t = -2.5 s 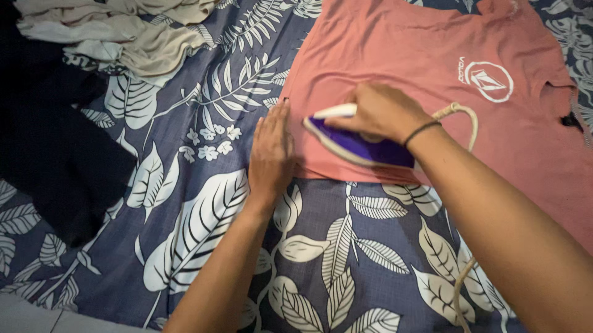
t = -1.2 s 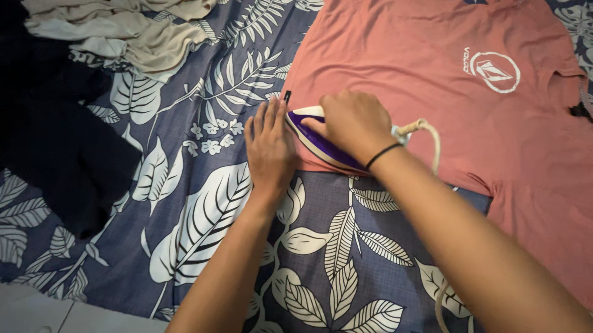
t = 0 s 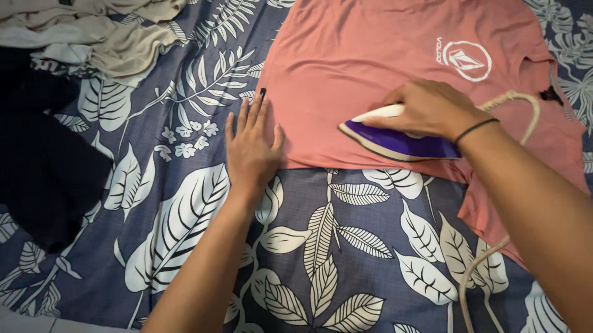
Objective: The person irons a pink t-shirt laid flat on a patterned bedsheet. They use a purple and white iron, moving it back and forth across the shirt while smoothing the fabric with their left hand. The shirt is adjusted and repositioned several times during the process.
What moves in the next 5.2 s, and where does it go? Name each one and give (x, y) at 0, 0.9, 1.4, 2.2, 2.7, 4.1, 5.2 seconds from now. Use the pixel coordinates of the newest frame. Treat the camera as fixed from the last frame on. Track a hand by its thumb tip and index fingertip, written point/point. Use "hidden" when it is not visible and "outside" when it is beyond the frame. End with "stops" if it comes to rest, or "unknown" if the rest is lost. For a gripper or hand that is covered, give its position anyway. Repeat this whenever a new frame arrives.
purple and white iron: (403, 137) (478, 144) (465, 162) (495, 167) (544, 153) (562, 173) (531, 204)
pink t-shirt: (412, 81) (412, 81) (412, 81) (412, 81) (412, 81) (435, 98) (427, 95)
left hand: (278, 128)/(264, 96) (278, 127)/(267, 96) (392, 137)/(395, 106) (411, 150)/(409, 118) (424, 159)/(430, 139) (556, 290)/(547, 283) (467, 187)/(487, 153)
right hand: (367, 123)/(380, 117) (443, 121)/(452, 124) (436, 145)/(456, 133) (470, 148)/(451, 139) (522, 118)/(556, 112) (538, 139)/(571, 142) (519, 163)/(546, 162)

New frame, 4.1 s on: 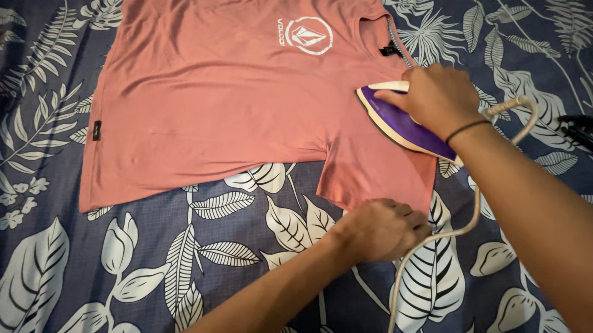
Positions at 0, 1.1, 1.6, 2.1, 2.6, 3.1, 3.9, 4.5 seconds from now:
purple and white iron: (408, 122) (388, 161) (442, 157) (419, 173) (404, 134) (406, 157) (424, 156) (396, 115)
left hand: (421, 237)/(416, 231) (332, 162)/(335, 125) (330, 165)/(335, 125) (335, 164)/(336, 127) (343, 162)/(334, 128) (345, 138)/(346, 107) (348, 139)/(341, 107) (346, 143)/(340, 107)
right hand: (376, 98)/(408, 91) (364, 126)/(389, 117) (407, 125)/(427, 123) (385, 154)/(398, 140) (375, 103)/(401, 106) (388, 124)/(408, 123) (386, 136)/(404, 138) (377, 88)/(404, 86)

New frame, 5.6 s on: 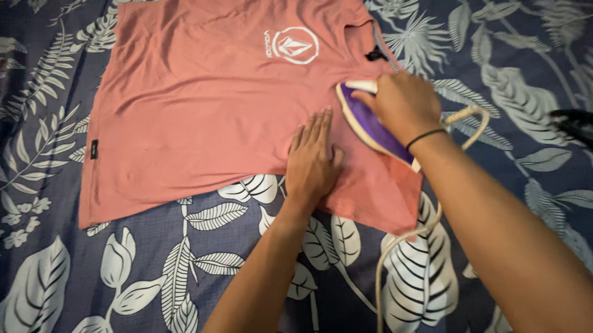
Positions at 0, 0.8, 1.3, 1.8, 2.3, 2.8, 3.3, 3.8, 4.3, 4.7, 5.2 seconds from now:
purple and white iron: (375, 123) (379, 162) (369, 120) (385, 107) (403, 142) (416, 119) (401, 152) (407, 114) (387, 153) (369, 113) (376, 134)
left hand: (335, 148)/(327, 109) (324, 145)/(318, 111) (330, 146)/(320, 113) (330, 147)/(321, 113) (331, 146)/(322, 114) (330, 144)/(323, 112) (331, 145)/(320, 112) (330, 145)/(322, 112) (325, 151)/(311, 119) (325, 152)/(306, 119) (322, 159)/(313, 135)
right hand: (353, 97)/(383, 96) (347, 140)/(373, 132) (348, 90)/(377, 88) (364, 80)/(392, 75) (380, 113)/(412, 113) (389, 87)/(423, 86) (369, 133)/(399, 118) (381, 83)/(413, 82) (350, 137)/(368, 129) (343, 90)/(371, 82) (343, 122)/(351, 113)

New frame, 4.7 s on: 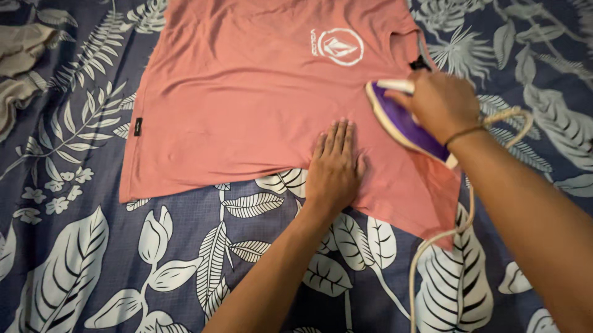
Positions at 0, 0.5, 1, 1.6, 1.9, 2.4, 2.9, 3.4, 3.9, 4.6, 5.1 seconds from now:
purple and white iron: (410, 122) (415, 144) (394, 149) (394, 134) (390, 161) (377, 123) (382, 147) (345, 140) (490, 153) outside (563, 86)
left hand: (362, 156)/(347, 122) (358, 163)/(351, 137) (330, 166)/(337, 154) (328, 159)/(326, 141) (319, 149)/(304, 116) (320, 152)/(306, 115) (303, 146)/(294, 114) (302, 146)/(290, 112) (305, 147)/(298, 117) stops
right hand: (387, 96)/(414, 92) (385, 128)/(391, 120) (367, 128)/(396, 117) (366, 113)/(385, 107) (358, 146)/(379, 137) (352, 100)/(381, 93) (350, 127)/(386, 137) (308, 129)/(335, 116) (448, 132)/(472, 131) outside (529, 175)/(550, 151)

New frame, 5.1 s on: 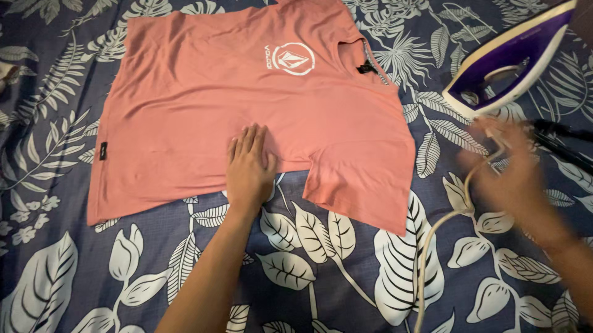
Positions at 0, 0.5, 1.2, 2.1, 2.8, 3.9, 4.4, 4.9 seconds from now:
pink t-shirt: (250, 104) (250, 104) (250, 104) (247, 103) (243, 117) (244, 149) (247, 148) (249, 146)
left hand: (269, 153)/(261, 127) (270, 154)/(261, 127) (289, 141)/(287, 117) (111, 178)/(96, 189) (79, 190)/(71, 201) (112, 124)/(118, 115) (104, 122)/(109, 113) (104, 114)/(109, 103)
right hand: (467, 158)/(481, 135) outside/(420, 312) (338, 159)/(335, 133) (392, 178)/(405, 172) (440, 184)/(431, 182) (341, 102)/(344, 93) (355, 90)/(352, 84) (376, 85)/(385, 68)

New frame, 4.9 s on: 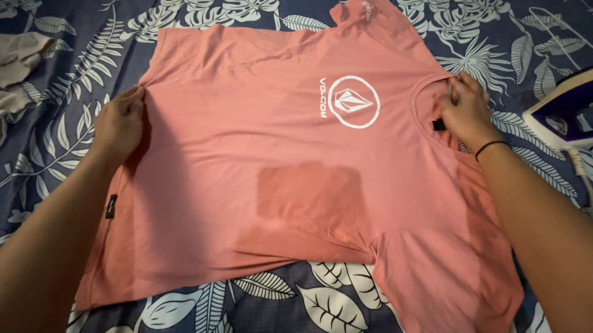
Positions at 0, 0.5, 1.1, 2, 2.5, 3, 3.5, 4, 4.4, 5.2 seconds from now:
purple and white iron: (563, 113) (563, 113) (563, 113) (495, 162) (427, 174) (429, 154) (421, 185) (419, 139) (408, 190) (388, 138)
left hand: (138, 101)/(143, 89) (251, 125)/(255, 107) (331, 164)/(333, 131) (350, 174)/(351, 142) (353, 172)/(346, 136) (350, 172)/(346, 136) (349, 173)/(341, 136) (348, 171)/(341, 133) (338, 168)/(335, 132) (332, 166)/(331, 133)
right hand: (437, 97)/(450, 79) (349, 142)/(360, 114) (470, 151)/(495, 136) (490, 140)/(512, 140) (409, 139)/(430, 135) (406, 116)/(426, 126) (400, 153)/(421, 149) (395, 104)/(415, 104) (379, 165)/(399, 166) (361, 111)/(384, 108)

